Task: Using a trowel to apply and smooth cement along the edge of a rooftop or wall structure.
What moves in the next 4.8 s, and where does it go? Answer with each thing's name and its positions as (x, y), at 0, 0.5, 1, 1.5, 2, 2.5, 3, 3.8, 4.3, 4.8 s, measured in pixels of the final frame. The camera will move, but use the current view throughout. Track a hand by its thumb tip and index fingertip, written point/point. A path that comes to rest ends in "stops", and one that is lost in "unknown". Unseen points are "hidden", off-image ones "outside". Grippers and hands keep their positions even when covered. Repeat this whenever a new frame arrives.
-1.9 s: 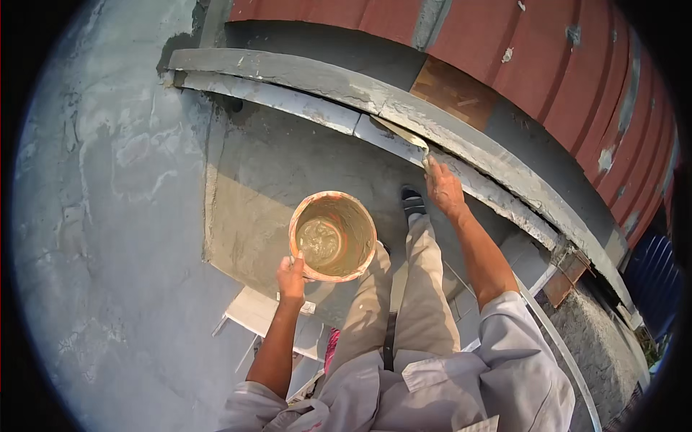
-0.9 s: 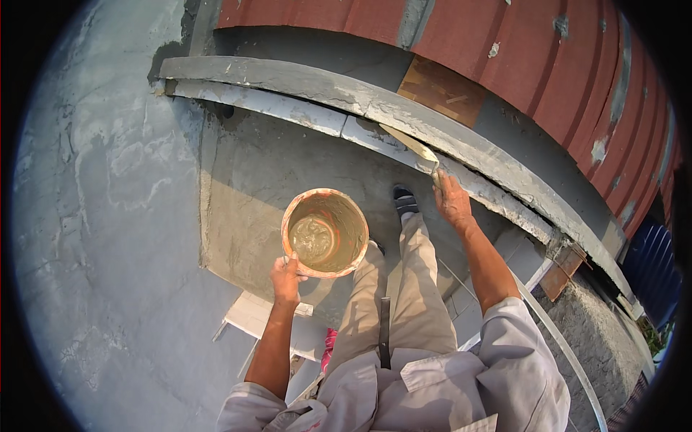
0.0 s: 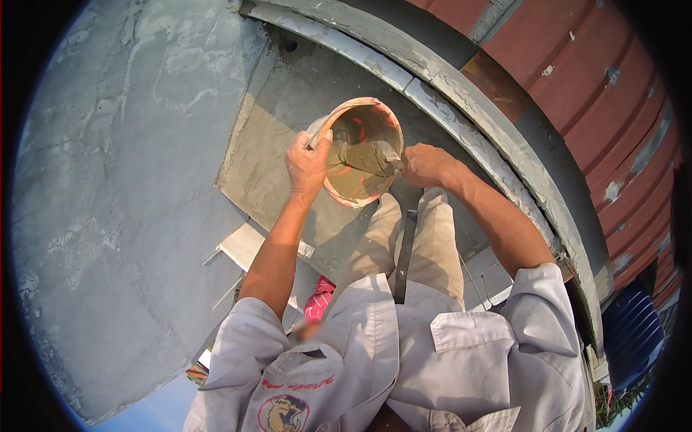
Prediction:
orange mortar bucket: (356, 152) (341, 152) (327, 153) (352, 117) (360, 107) (358, 112) (352, 117) stops
wooden-handled steel trowel: (381, 159) (365, 178) (441, 114) (444, 99) (444, 90) (444, 89) (444, 89) (418, 71) (418, 76) (440, 91)
left hand: (330, 133)/(319, 148) (304, 155)/(308, 169) (303, 157)/(310, 166) (327, 124)/(332, 132) (334, 103)/(340, 109) (330, 109)/(336, 108) (326, 111)/(329, 111) (322, 125)/(314, 122) (324, 124)/(316, 120) (322, 117)/(317, 115)
right hand: (409, 165)/(407, 155) (399, 191)/(399, 200) (446, 153)/(457, 150) (446, 126)/(453, 115) (448, 122)/(455, 109) (447, 117)/(456, 106) (448, 113)/(457, 102) (422, 93)/(433, 93) (426, 100)/(434, 99) (440, 124)/(450, 119)

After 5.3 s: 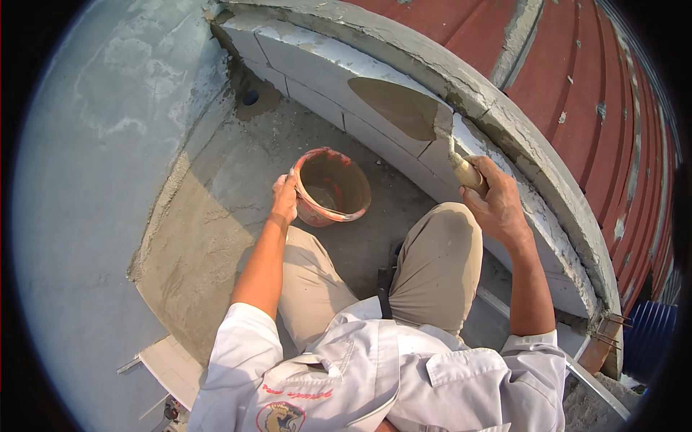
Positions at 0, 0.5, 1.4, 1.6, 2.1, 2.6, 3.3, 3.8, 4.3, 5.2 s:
orange mortar bucket: (330, 188) (268, 179) (287, 217) (288, 222) (285, 204) (298, 173) (287, 201) stops
wooden-handled steel trowel: (429, 121) (312, 161) (303, 197) (308, 217) (297, 227) (454, 120) (481, 136) (480, 128) stops
left hand: (292, 171)/(299, 177) (206, 147)/(221, 165) (243, 174)/(245, 198) (244, 179)/(248, 203) (214, 182)/(231, 198) (229, 167)/(246, 166) (215, 186)/(235, 191) (210, 183)/(231, 186) (212, 177)/(230, 181) (217, 176)/(234, 187)
right hand: (466, 188)/(467, 167) (360, 203)/(348, 176) (343, 225)/(342, 213) (345, 238)/(347, 235) (332, 241)/(327, 242) (477, 187)/(470, 171) (497, 196)/(500, 165) (494, 185)/(497, 157) stops

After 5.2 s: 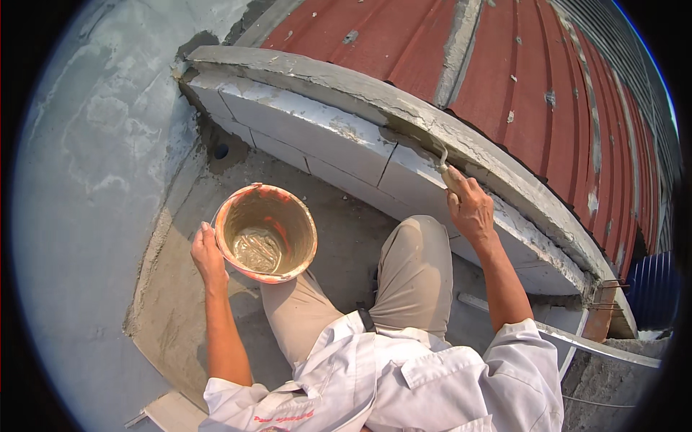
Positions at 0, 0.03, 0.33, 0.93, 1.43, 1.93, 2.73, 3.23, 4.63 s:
orange mortar bucket: (266, 233) (267, 234) (284, 236) (295, 249) (275, 241) (271, 237) (271, 234) (272, 235) (278, 225)
wooden-handled steel trowel: (434, 144) (433, 143) (328, 208) (307, 264) (336, 210) (432, 141) (416, 152) (456, 147) (343, 215)
left hand: (206, 220)/(221, 230) (205, 222)/(220, 232) (223, 215)/(238, 228) (244, 229)/(249, 251) (210, 227)/(227, 237) (208, 227)/(224, 240) (212, 224)/(226, 238) (211, 225)/(225, 239) (215, 221)/(231, 228)
right hand: (455, 193)/(453, 167) (452, 192)/(453, 165) (376, 232)/(361, 211) (344, 275)/(335, 268) (383, 246)/(374, 232) (453, 193)/(447, 167) (438, 200)/(432, 175) (473, 196)/(478, 170) (395, 249)/(389, 251)

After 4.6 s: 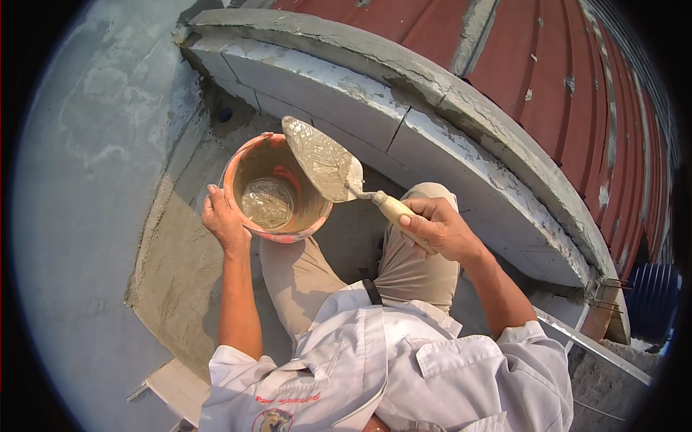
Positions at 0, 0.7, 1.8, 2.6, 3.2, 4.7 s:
wooden-handled steel trowel: (346, 179) (473, 156) (467, 210) (458, 174) (508, 138) (489, 140)
left hand: (211, 185)/(227, 192) (210, 185)/(226, 191) (218, 176)/(235, 180) (212, 178)/(228, 183) (212, 180)/(228, 184) (204, 179)/(218, 187)
right hand: (401, 218)/(394, 220) (472, 204)/(482, 182) (466, 246)/(470, 245) (464, 215)/(475, 191) (529, 169)/(534, 166) (499, 174)/(505, 159)

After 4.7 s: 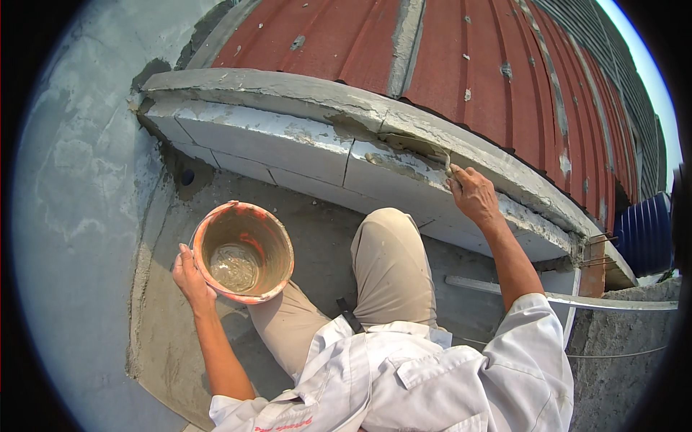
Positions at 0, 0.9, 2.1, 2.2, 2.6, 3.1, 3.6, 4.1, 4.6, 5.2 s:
wooden-handled steel trowel: (435, 151) (429, 159) (418, 159) (427, 150) (461, 144) (418, 186) (442, 199) (469, 220) (396, 178) (447, 143)
left hand: (180, 245)/(195, 251) (184, 242)/(198, 257) (188, 241)/(200, 257) (187, 242)/(199, 257) (189, 241)/(201, 257) (190, 235)/(202, 251) (187, 239)/(196, 256) (183, 242)/(194, 255) (180, 251)/(193, 263) (180, 248)/(194, 257)
right hand: (451, 180)/(454, 164) (446, 188)/(448, 172) (434, 191)/(438, 177) (440, 183)/(446, 171) (472, 183)/(478, 173) (418, 216)/(427, 209) (432, 234)/(434, 243) (474, 252)/(479, 238) (412, 213)/(416, 193) (476, 162)/(485, 159)

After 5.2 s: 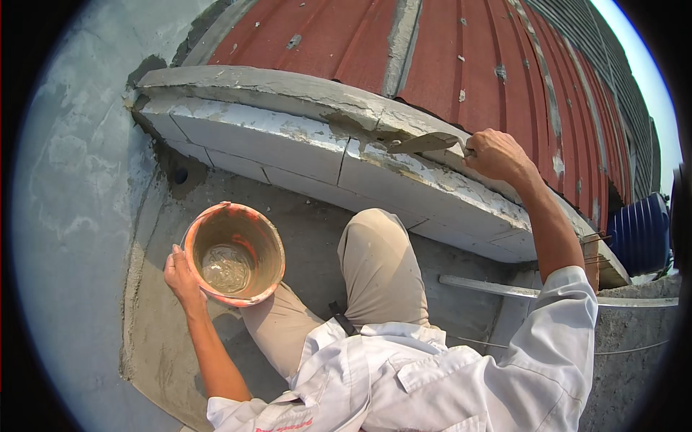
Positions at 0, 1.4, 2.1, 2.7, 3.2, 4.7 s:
orange mortar bucket: (235, 254) (240, 249) (238, 250) (236, 253) (249, 255) (256, 241)
wooden-handled steel trowel: (441, 143) (416, 172) (381, 151) (452, 176) (261, 230) (271, 206)
left hand: (174, 246)/(188, 256) (182, 240)/(193, 254) (179, 242)/(191, 257) (179, 237)/(192, 252) (186, 234)/(197, 254) (212, 206)/(213, 230)
right hand: (469, 162)/(479, 159) (436, 177)/(449, 190) (400, 157)/(414, 170) (486, 196)/(496, 199) (307, 260)/(294, 237) (309, 239)/(305, 228)

